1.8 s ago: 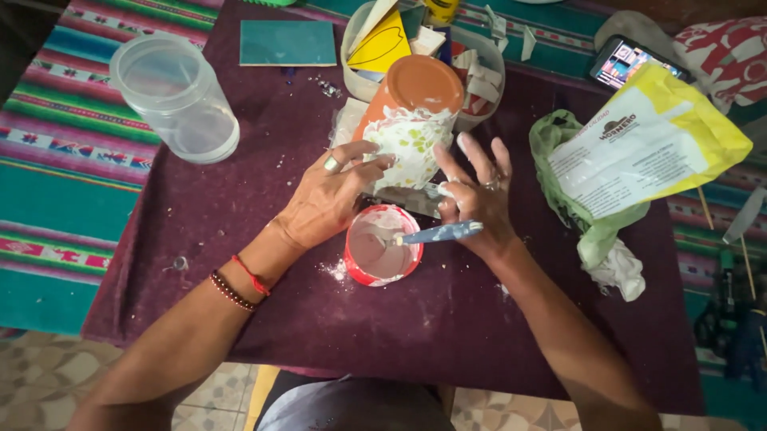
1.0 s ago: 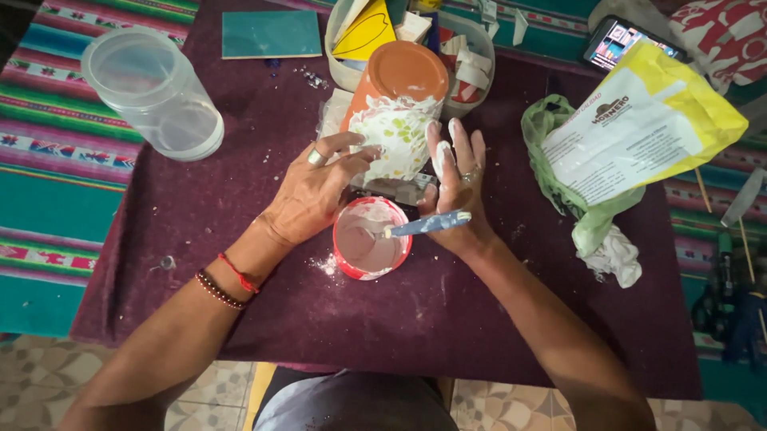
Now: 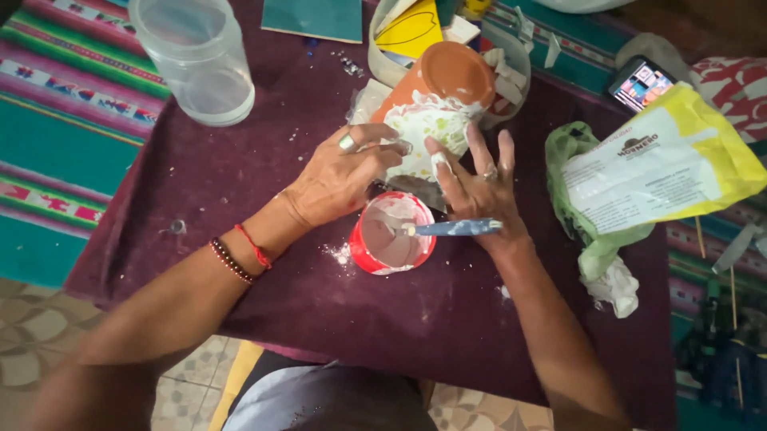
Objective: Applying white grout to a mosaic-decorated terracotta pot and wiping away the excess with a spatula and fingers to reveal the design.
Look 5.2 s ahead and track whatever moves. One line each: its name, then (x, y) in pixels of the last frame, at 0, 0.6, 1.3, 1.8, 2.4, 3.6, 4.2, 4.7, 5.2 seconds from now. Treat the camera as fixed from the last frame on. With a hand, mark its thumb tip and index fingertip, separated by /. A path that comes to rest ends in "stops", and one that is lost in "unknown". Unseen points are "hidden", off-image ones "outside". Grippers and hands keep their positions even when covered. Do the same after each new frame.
left hand: (375, 175)/(399, 161) (388, 171)/(410, 161) (391, 181)/(397, 175) (392, 182)/(395, 177) (391, 182)/(397, 175) (392, 180)/(398, 175) (392, 180)/(396, 176) (392, 173)/(399, 168) (391, 174)/(399, 166)
right hand: (443, 179)/(430, 162) (430, 149)/(414, 149) (420, 154)/(398, 133) (419, 146)/(394, 128) (444, 167)/(433, 140) (453, 168)/(439, 152) (444, 159)/(431, 142) (458, 173)/(452, 154) (468, 176)/(455, 150)

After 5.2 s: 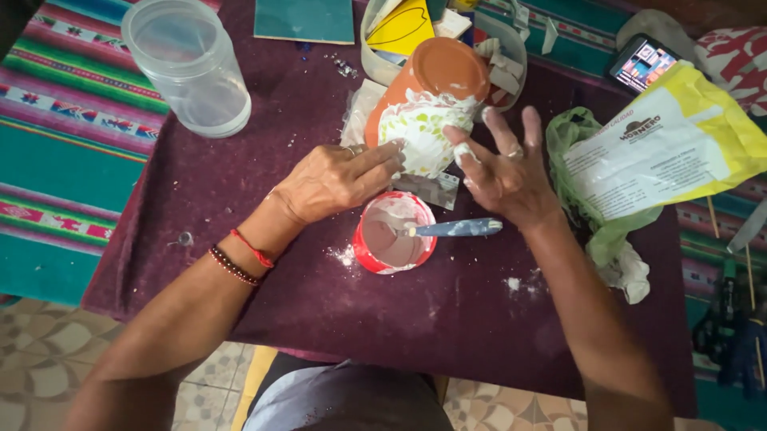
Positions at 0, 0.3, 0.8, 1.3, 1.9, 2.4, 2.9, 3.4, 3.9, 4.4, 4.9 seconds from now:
right hand: (465, 171)/(450, 146) (452, 180)/(432, 174) (441, 181)/(414, 177) (446, 179)/(411, 179) (450, 161)/(432, 158) (448, 158)/(428, 150) (454, 162)/(436, 156) (449, 177)/(442, 153) (434, 184)/(429, 171) (436, 192)/(456, 166) (439, 170)/(442, 161)

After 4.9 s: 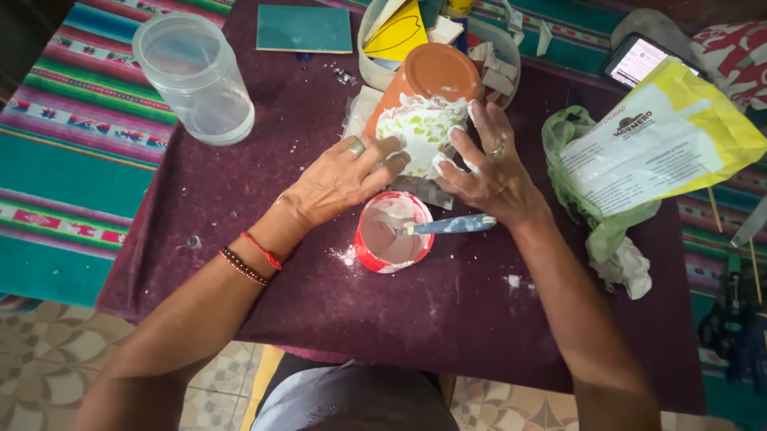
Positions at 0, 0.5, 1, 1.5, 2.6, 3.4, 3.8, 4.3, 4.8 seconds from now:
red grout cup with blue-handled spatula: (394, 232) (394, 232) (394, 232) (394, 232) (274, 173) (253, 173) stops
left hand: (392, 169)/(400, 162) (401, 177)/(409, 169) (392, 176)/(403, 172) (395, 171)/(407, 164) (295, 200)/(283, 201) (400, 235)/(403, 218) (406, 185)/(393, 130) (416, 174)/(383, 114) (413, 173)/(387, 124)
right hand: (434, 170)/(434, 160) (435, 159)/(417, 162) (433, 163)/(423, 158) (441, 172)/(430, 160) (296, 209)/(262, 174) (372, 191)/(366, 157) (419, 199)/(483, 148) (407, 182)/(477, 130) (406, 172)/(475, 125)

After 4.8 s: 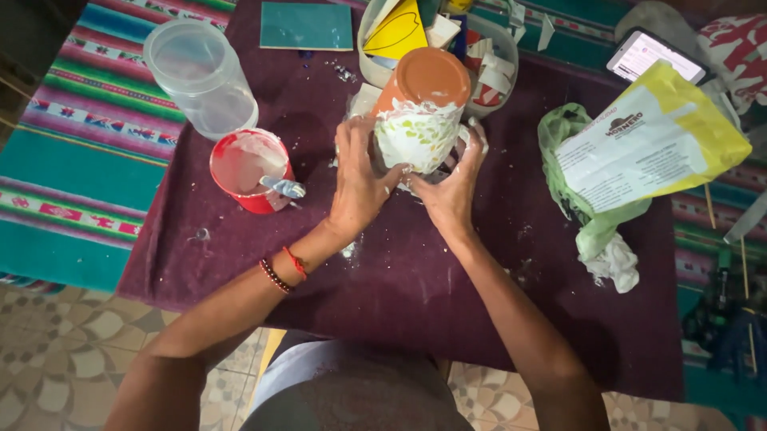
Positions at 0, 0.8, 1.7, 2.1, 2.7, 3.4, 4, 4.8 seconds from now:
terracotta pot with mosaic and white grout: (419, 111) (424, 123) (412, 142) (420, 140) (428, 123) (409, 132) (408, 131) (418, 124)
left hand: (404, 170)/(379, 124) (396, 132)/(385, 103) (419, 226)/(395, 169) (423, 179)/(420, 113) (411, 184)/(411, 130) (405, 197)/(416, 144) (390, 181)/(397, 136) (377, 175)/(360, 157)
right hand: (398, 169)/(465, 124) (421, 163)/(464, 124) (440, 139)/(411, 93) (443, 147)/(435, 131) (464, 142)/(451, 91) (466, 120)/(447, 88) (441, 95)/(410, 57) (436, 176)/(395, 168)

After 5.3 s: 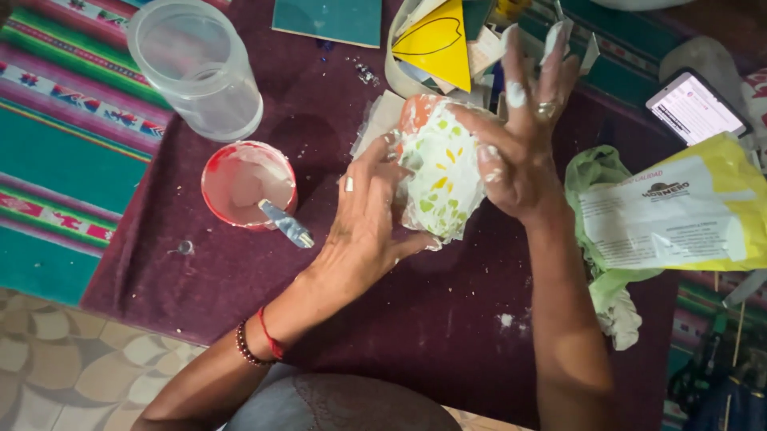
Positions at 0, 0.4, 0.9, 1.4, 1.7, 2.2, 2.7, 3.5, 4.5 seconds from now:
terracotta pot with mosaic and white grout: (440, 166) (445, 165) (451, 164) (457, 168) stops
left hand: (429, 244)/(401, 177) (432, 242)/(391, 167) (432, 233)/(386, 165) (433, 242)/(394, 163) (433, 239)/(392, 161) (433, 237)/(392, 161) (436, 240)/(396, 165) (434, 236)/(393, 165) (436, 238)/(390, 168)
right hand: (487, 149)/(439, 118) (474, 196)/(431, 144) (454, 240)/(412, 212) (522, 165)/(496, 123) (510, 173)/(489, 133) (481, 208)/(447, 179) (546, 173)/(477, 134) (468, 203)/(444, 200) (499, 207)/(453, 196)

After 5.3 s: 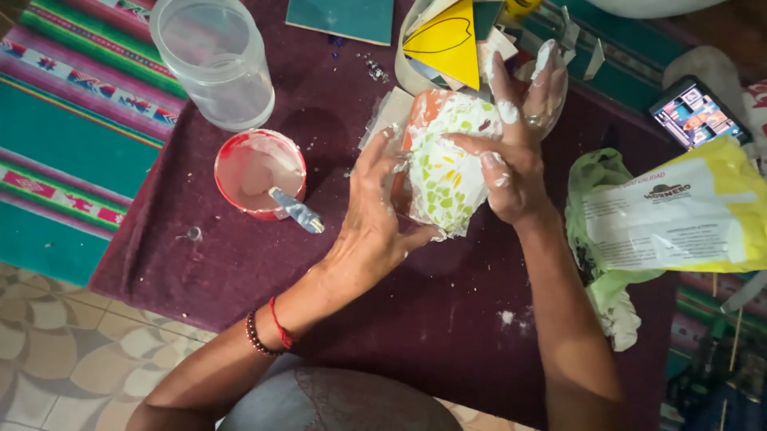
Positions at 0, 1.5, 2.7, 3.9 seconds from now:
right hand: (489, 152)/(440, 145) (496, 152)/(450, 146) (466, 159)/(430, 155) (503, 213)/(463, 170)

